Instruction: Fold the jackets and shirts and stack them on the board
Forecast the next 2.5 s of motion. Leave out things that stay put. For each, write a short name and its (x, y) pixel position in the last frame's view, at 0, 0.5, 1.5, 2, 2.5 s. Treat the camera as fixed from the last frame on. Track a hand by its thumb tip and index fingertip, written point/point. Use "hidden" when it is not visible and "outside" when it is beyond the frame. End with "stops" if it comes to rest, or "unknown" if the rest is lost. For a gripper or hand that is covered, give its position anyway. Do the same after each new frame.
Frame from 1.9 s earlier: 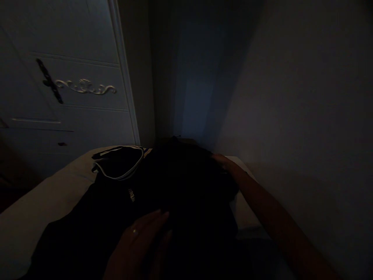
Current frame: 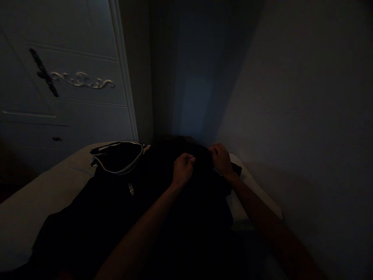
black jacket with white stripes: (160, 204) (161, 204) (169, 204) (168, 201) (169, 211)
left hand: (193, 159)/(194, 159) (195, 168)/(197, 153) (156, 129)/(155, 128) unknown
right hand: (209, 148)/(207, 152) (208, 162)/(205, 162) (252, 155)/(251, 152) (252, 158)/(252, 155) (151, 187)/(126, 192)

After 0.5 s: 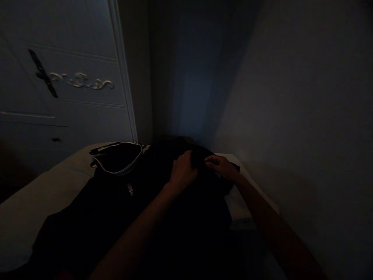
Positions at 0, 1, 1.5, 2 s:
black jacket with white stripes: (160, 204) (168, 204) (167, 200) (168, 210)
left hand: (194, 167)/(195, 153) (155, 130)/(154, 129) unknown
right hand: (206, 162)/(204, 162) (249, 155)/(249, 152) (250, 158)/(249, 155) (150, 187)/(126, 192)

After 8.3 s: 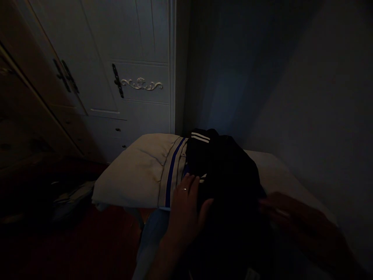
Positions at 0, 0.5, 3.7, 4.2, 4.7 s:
cream varsity jacket with blue trim: (149, 170) (149, 170) hidden (218, 163) (212, 177)
left hand: (211, 202)/(203, 181) (216, 219)/(211, 194) unknown

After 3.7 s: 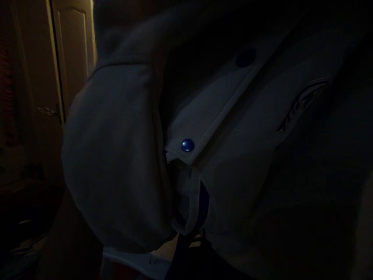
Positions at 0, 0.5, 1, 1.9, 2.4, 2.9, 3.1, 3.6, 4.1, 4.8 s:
cream varsity jacket with blue trim: hidden (214, 216) (208, 232) (210, 239) (210, 247) (209, 244) (208, 245) (206, 244) (210, 247) (211, 244)

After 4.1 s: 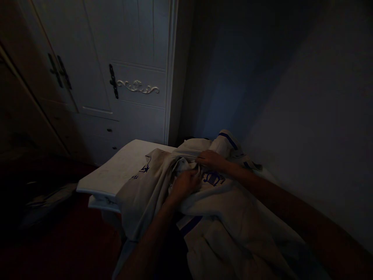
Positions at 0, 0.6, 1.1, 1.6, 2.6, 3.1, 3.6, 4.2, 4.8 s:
left hand: (200, 177)/(201, 177) (199, 225)/(207, 225) (206, 199)/(202, 197) (224, 169)/(214, 169) (229, 167)/(217, 167) (221, 169)/(220, 172) (224, 171)/(218, 172) (233, 175)/(226, 179) (236, 179)/(231, 184)

